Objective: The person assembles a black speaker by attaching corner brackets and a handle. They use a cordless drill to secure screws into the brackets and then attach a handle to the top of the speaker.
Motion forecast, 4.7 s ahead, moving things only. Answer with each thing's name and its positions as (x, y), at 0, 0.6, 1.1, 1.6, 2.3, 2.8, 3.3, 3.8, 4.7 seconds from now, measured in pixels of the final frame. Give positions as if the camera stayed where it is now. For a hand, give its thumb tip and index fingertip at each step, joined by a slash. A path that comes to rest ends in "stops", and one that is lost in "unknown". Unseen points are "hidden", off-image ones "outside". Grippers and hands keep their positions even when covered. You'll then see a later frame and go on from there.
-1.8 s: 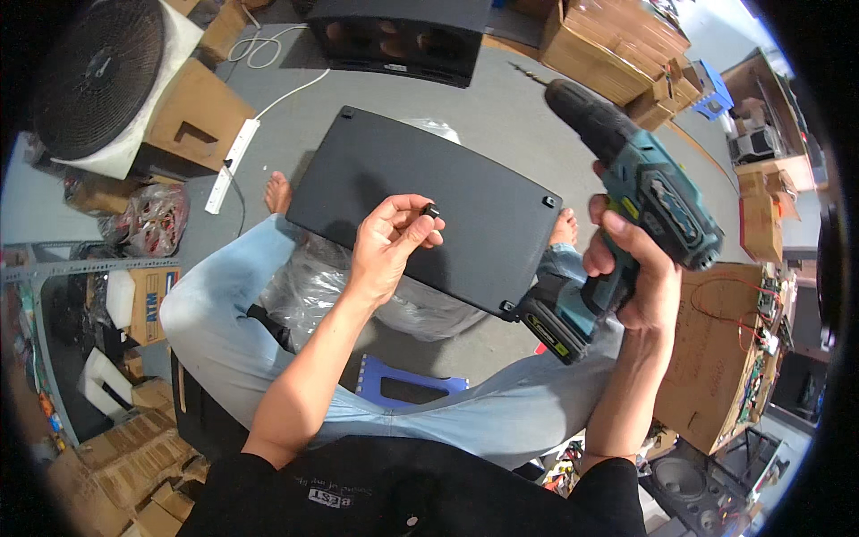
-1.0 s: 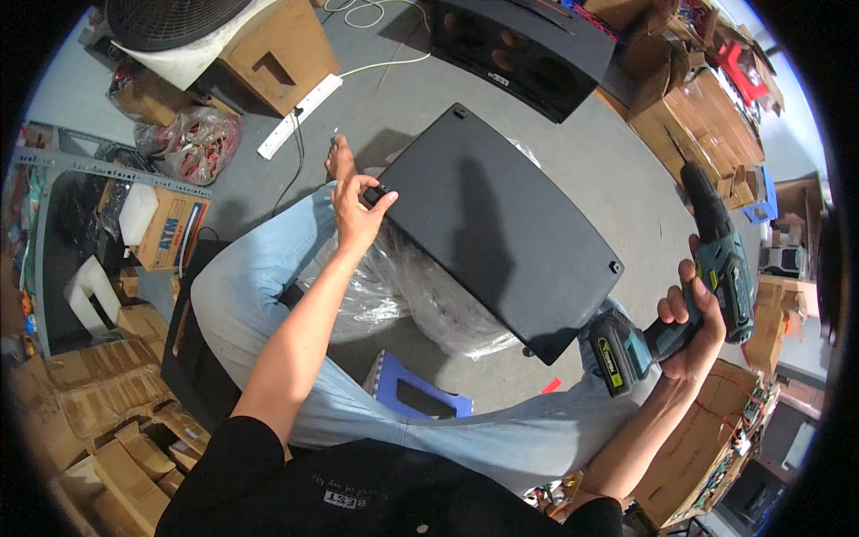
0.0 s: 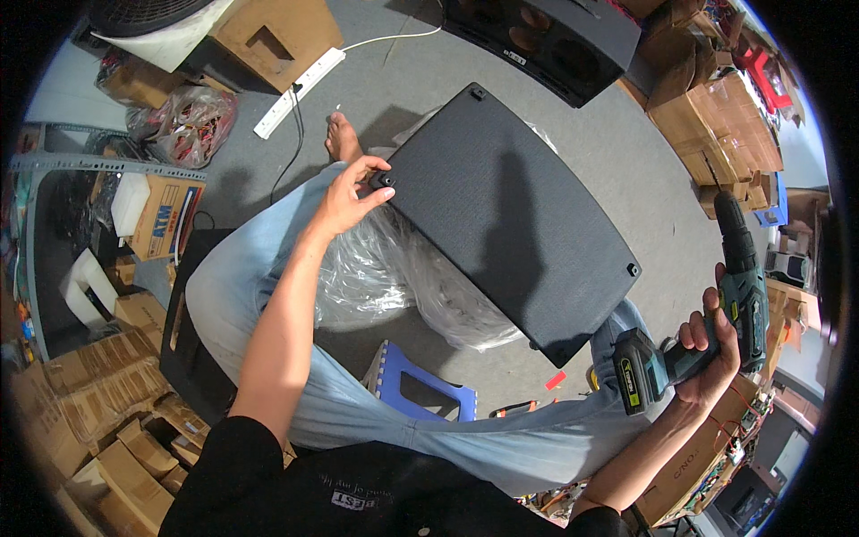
teal and black cordless drill: (725, 309) (724, 309) (721, 379) (721, 384) (718, 382) (717, 378) (718, 379) (711, 391) (712, 389)
small black corner bracket: (381, 180) (381, 185) (381, 187) (377, 186) (376, 185) (379, 184) (380, 183) (364, 176) (361, 178)
left hand: (391, 194)/(384, 168) (394, 189)/(377, 175) (394, 189)/(377, 177) (392, 188)/(375, 178) (393, 189)/(370, 174) (395, 189)/(373, 173) (394, 186)/(378, 172) (376, 177)/(363, 165) (374, 178)/(362, 166)
right hand: (720, 313)/(721, 269) (716, 318)/(722, 274) (722, 384)/(734, 337) (728, 389)/(736, 342) (724, 391)/(734, 343) (724, 387)/(733, 339) (722, 392)/(731, 343) stops

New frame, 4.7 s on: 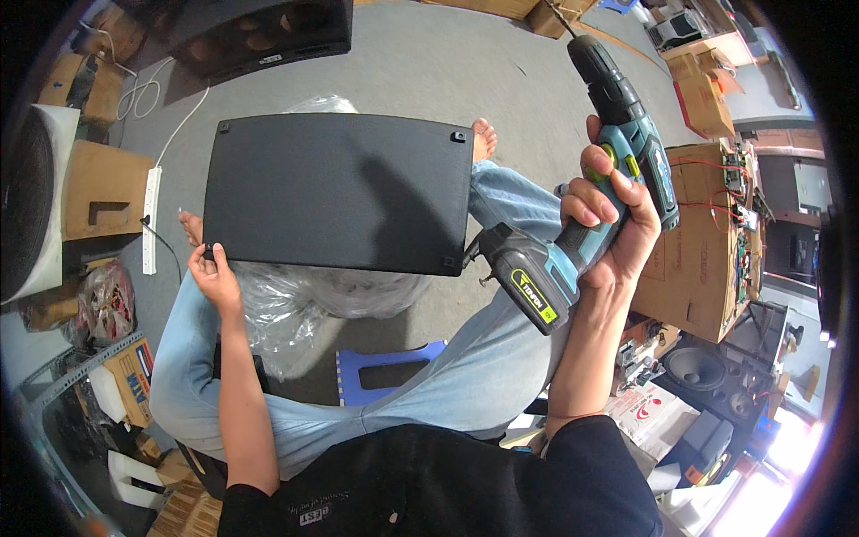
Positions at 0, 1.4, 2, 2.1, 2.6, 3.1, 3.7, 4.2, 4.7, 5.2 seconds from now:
teal and black cordless drill: (615, 181) (217, 209) (204, 215) (201, 215) (188, 221) (220, 234) (174, 222) (176, 228) (183, 224) (178, 232)
small black corner bracket: (209, 252) (224, 250) (223, 250) (222, 251) (225, 250) stops
left hand: (217, 245)/(205, 243) (230, 238)/(213, 243) (229, 239)/(213, 243) (228, 239)/(212, 243) (230, 238)/(213, 240) (232, 241)/(214, 243) (232, 237)/(214, 240) stops
right hand: (624, 181)/(593, 123) (227, 245)/(230, 230) (213, 249)/(214, 224) (211, 249)/(209, 222) (201, 253)/(201, 227) (233, 260)/(229, 231) (193, 242)/(196, 227) (189, 244)/(191, 223) (202, 236)/(198, 217) (199, 237)/(200, 223)

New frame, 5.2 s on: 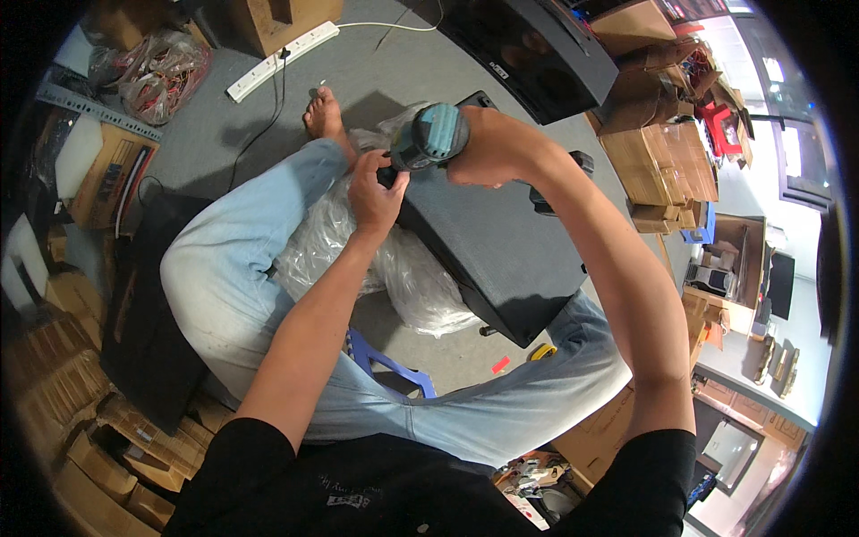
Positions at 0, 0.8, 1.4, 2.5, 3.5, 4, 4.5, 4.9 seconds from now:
black speaker cabinet: (490, 231) (490, 231) (490, 231) (492, 221) (467, 163) (459, 178) (487, 191) (464, 196)
teal and black cordless drill: (435, 140) (563, 107) (501, 420) hidden hidden hidden hidden hidden
left hand: (404, 172)/(389, 160) (379, 141)/(362, 139) (344, 111)/(336, 103) (426, 132)/(402, 112) (308, 80)/(303, 81) (326, 78)/(318, 91) (315, 63)/(331, 69) (289, 105)/(302, 114)
right hand: (462, 173)/(464, 161) (538, 187)/(537, 173) (477, 423)/(503, 420) (584, 323)/(579, 314) (564, 241)/(522, 224) (582, 231)/(561, 228) (651, 298)/(636, 266) (583, 291)/(563, 272)

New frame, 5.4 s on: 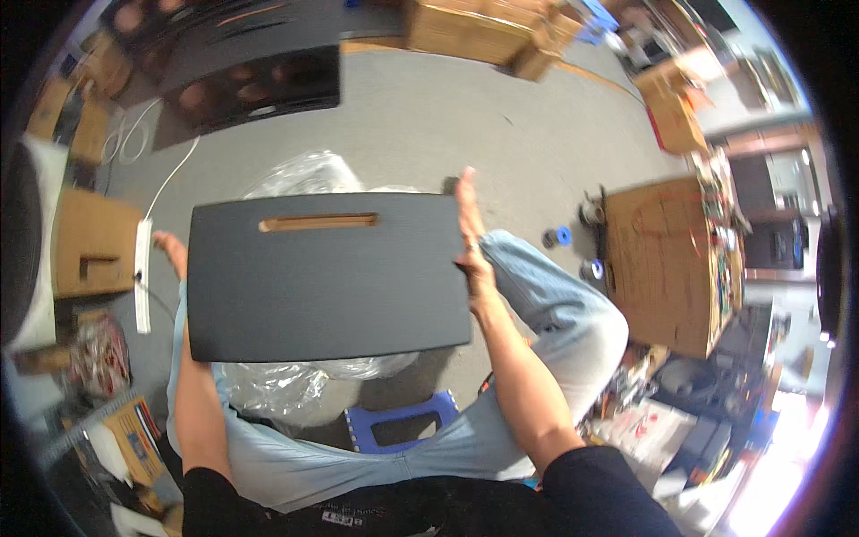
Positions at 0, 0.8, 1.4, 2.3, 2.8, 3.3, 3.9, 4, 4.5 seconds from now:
left hand: (179, 262)/(193, 257) (360, 329)/(341, 293) (345, 337)/(324, 306) outside outside outside/(627, 534) (616, 532)/(617, 518) (611, 513)/(605, 494) (366, 376)/(361, 362)
right hand: (460, 255)/(453, 227) (513, 352)/(511, 356) (478, 379)/(494, 375) (425, 374)/(423, 367) (418, 371)/(417, 369) (427, 379)/(424, 378) (418, 382)/(417, 375) (417, 380)/(415, 374) (432, 375)/(431, 379)

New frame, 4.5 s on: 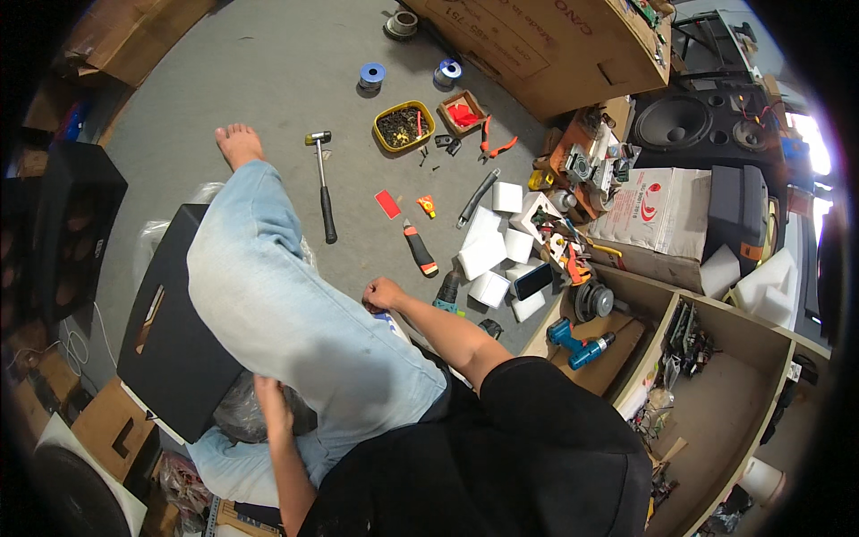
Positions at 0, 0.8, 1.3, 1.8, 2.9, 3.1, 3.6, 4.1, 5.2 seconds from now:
left hand: (272, 365)/(269, 353) (266, 373)/(267, 359) (222, 309)/(178, 294) (240, 317)/(188, 303) (237, 325)/(206, 304) (236, 321)/(203, 305) (231, 311)/(198, 300) (231, 311)/(201, 299) (215, 293)/(181, 285)
right hand: (365, 299)/(367, 303) (370, 220)/(371, 222) (396, 136)/(401, 136) (399, 136)/(399, 134) (504, 117)/(497, 109) (349, 54)/(340, 35) (190, 261)/(194, 252) (209, 252)/(212, 244) (216, 255)/(219, 249)

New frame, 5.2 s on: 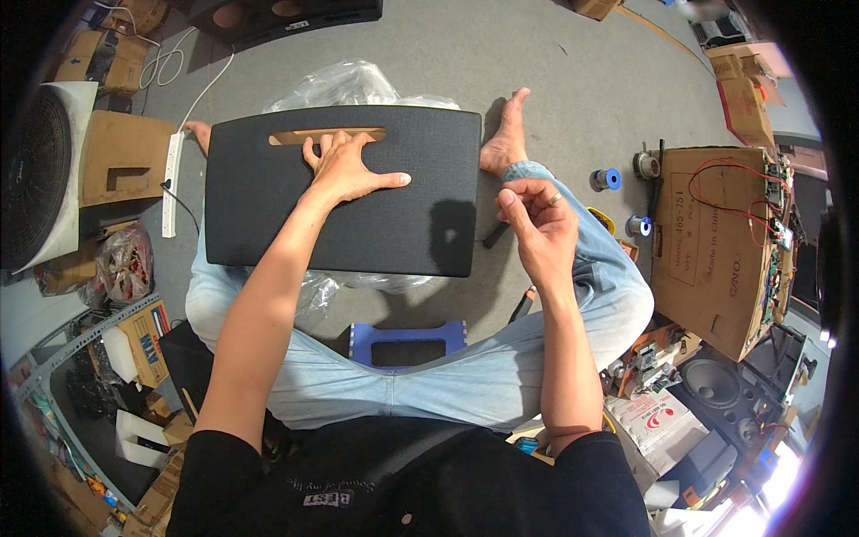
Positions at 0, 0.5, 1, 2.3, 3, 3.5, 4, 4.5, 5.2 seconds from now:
left hand: (406, 190)/(365, 142) (401, 183)/(365, 144) (403, 191)/(365, 142) (406, 186)/(369, 141) (380, 184)/(364, 140) (385, 183)/(367, 142) (381, 183)/(367, 142) (385, 182)/(364, 141) (393, 174)/(366, 133)

